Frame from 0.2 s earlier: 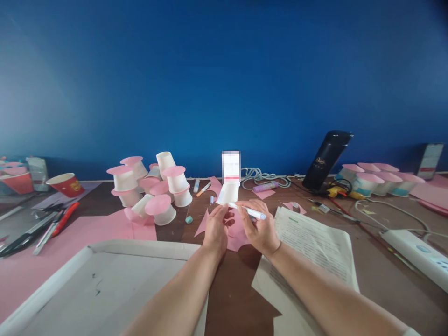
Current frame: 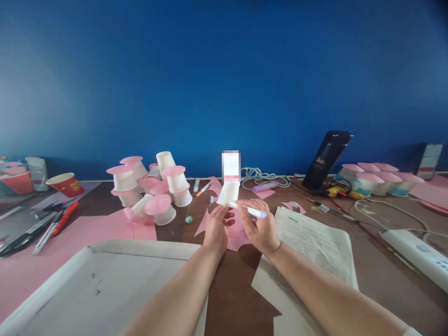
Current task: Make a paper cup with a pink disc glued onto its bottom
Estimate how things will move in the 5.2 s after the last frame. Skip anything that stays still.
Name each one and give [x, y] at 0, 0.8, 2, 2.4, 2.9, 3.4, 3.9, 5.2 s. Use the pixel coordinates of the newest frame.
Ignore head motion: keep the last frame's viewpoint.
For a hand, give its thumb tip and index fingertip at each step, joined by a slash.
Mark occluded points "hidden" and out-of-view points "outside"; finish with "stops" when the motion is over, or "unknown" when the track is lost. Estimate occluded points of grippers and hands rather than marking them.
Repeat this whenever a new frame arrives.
white and lavender pen: [250, 210] [249, 211] [252, 210] [254, 210] [253, 208] [255, 207] [259, 199] [254, 213]
right hand: [241, 208]/[237, 204] [240, 210]/[235, 204] [242, 206]/[237, 201] [245, 206]/[240, 201] [246, 205]/[241, 202] [246, 204]/[241, 201] [254, 192]/[249, 191] [246, 210]/[241, 197]

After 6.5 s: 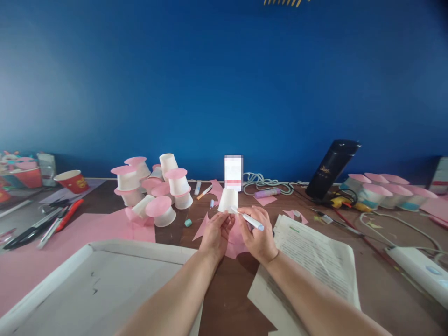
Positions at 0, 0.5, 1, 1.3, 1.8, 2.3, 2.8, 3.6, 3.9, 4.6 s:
white and lavender pen: [251, 220] [254, 220] [254, 219] [254, 219] [256, 217] stops
right hand: [240, 217]/[238, 213] [242, 216]/[240, 213] [242, 214]/[241, 212] [242, 215]/[241, 212] [245, 213]/[243, 210] stops

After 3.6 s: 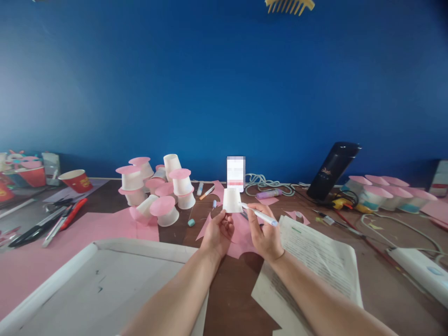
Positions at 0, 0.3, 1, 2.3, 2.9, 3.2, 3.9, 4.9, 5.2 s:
white paper cup: [232, 201] [231, 201] [231, 201] [232, 196] [246, 204] [257, 205] [237, 204] [238, 204] [252, 215]
white and lavender pen: [261, 215] [261, 215] [262, 215] [261, 210] [267, 204] [279, 206] [270, 205] [267, 201] [271, 205]
left hand: [225, 211]/[226, 212] [224, 211]/[225, 211] [224, 211]/[225, 211] [234, 209]/[235, 209] [245, 225]/[244, 223] [257, 228]/[256, 221] [228, 208]/[227, 208] [228, 206]/[226, 208] [240, 215]/[238, 220]
right hand: [251, 212]/[248, 207] [251, 212]/[249, 207] [251, 213]/[248, 209] [255, 207]/[252, 201] [264, 199]/[259, 194] [271, 197]/[261, 194] [263, 199]/[262, 195] [260, 202]/[260, 192] [266, 203]/[264, 196]

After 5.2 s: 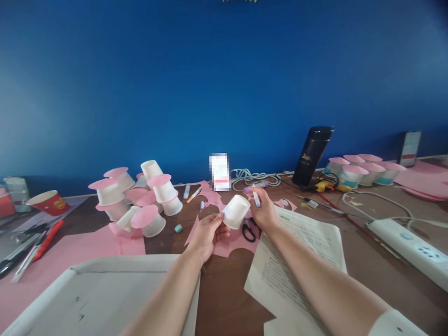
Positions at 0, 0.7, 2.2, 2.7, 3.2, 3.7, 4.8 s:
white paper cup: [236, 212] [227, 255] stops
white and lavender pen: [256, 198] [254, 199] [239, 198] [233, 205] [230, 206] [207, 200] [192, 202]
small lavender pen cap: [202, 205] [202, 205] [207, 210] [208, 213] [215, 216] [197, 210] [183, 212]
pink paper disc: [228, 238] [228, 238] [228, 238] [228, 238] [228, 238] [228, 238] [225, 227]
left hand: [225, 213]/[224, 218] [214, 222]/[213, 229] [211, 212]/[208, 206] [209, 217]/[211, 210] [213, 220]/[215, 215] [198, 215]/[197, 206] [217, 231]/[213, 225]
right hand: [251, 197]/[249, 190] [250, 200]/[247, 191] [241, 193]/[233, 198] [229, 202]/[225, 207] [225, 205]/[226, 220] [227, 205]/[225, 203] [231, 230]/[232, 221]

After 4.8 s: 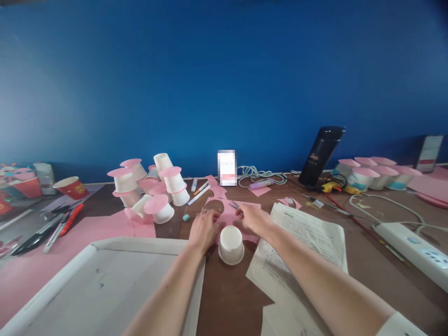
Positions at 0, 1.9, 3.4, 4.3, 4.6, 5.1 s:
pink paper disc: [230, 218] [225, 207] [228, 216] stops
purple glue stick: [261, 184] [261, 184] [254, 173] [236, 199] [238, 189] [237, 203]
purple glue stick cap: [253, 186] [253, 186] [251, 171] [242, 192] [238, 186] [221, 203]
right hand: [235, 222]/[236, 214] [235, 205]/[235, 202] [250, 178]/[253, 175] [234, 197]/[231, 201] [233, 199]/[230, 189] [231, 204]/[235, 198]

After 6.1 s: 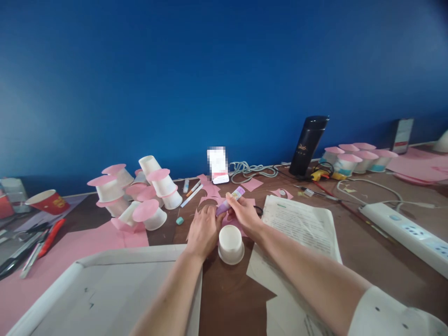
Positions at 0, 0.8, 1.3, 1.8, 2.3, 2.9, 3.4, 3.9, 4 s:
purple glue stick: [234, 197] [249, 186] [241, 192] [239, 191] [233, 198] [235, 196] [232, 197] stops
purple glue stick cap: [222, 209] [208, 207] [200, 209] stops
left hand: [223, 213]/[219, 215] [210, 211]/[208, 205] [201, 215]/[196, 205] [218, 224]/[219, 222] [219, 223]/[219, 223] [222, 223]/[222, 225] [222, 214]/[223, 211] [216, 211]/[220, 214] [216, 211]/[219, 214]
right hand: [226, 193]/[227, 205] [248, 179]/[246, 186] [236, 188]/[235, 192] [233, 188]/[234, 192] [227, 195]/[229, 201] [230, 191]/[228, 196] [228, 192]/[226, 196] [224, 200]/[226, 201] [223, 204]/[226, 202]

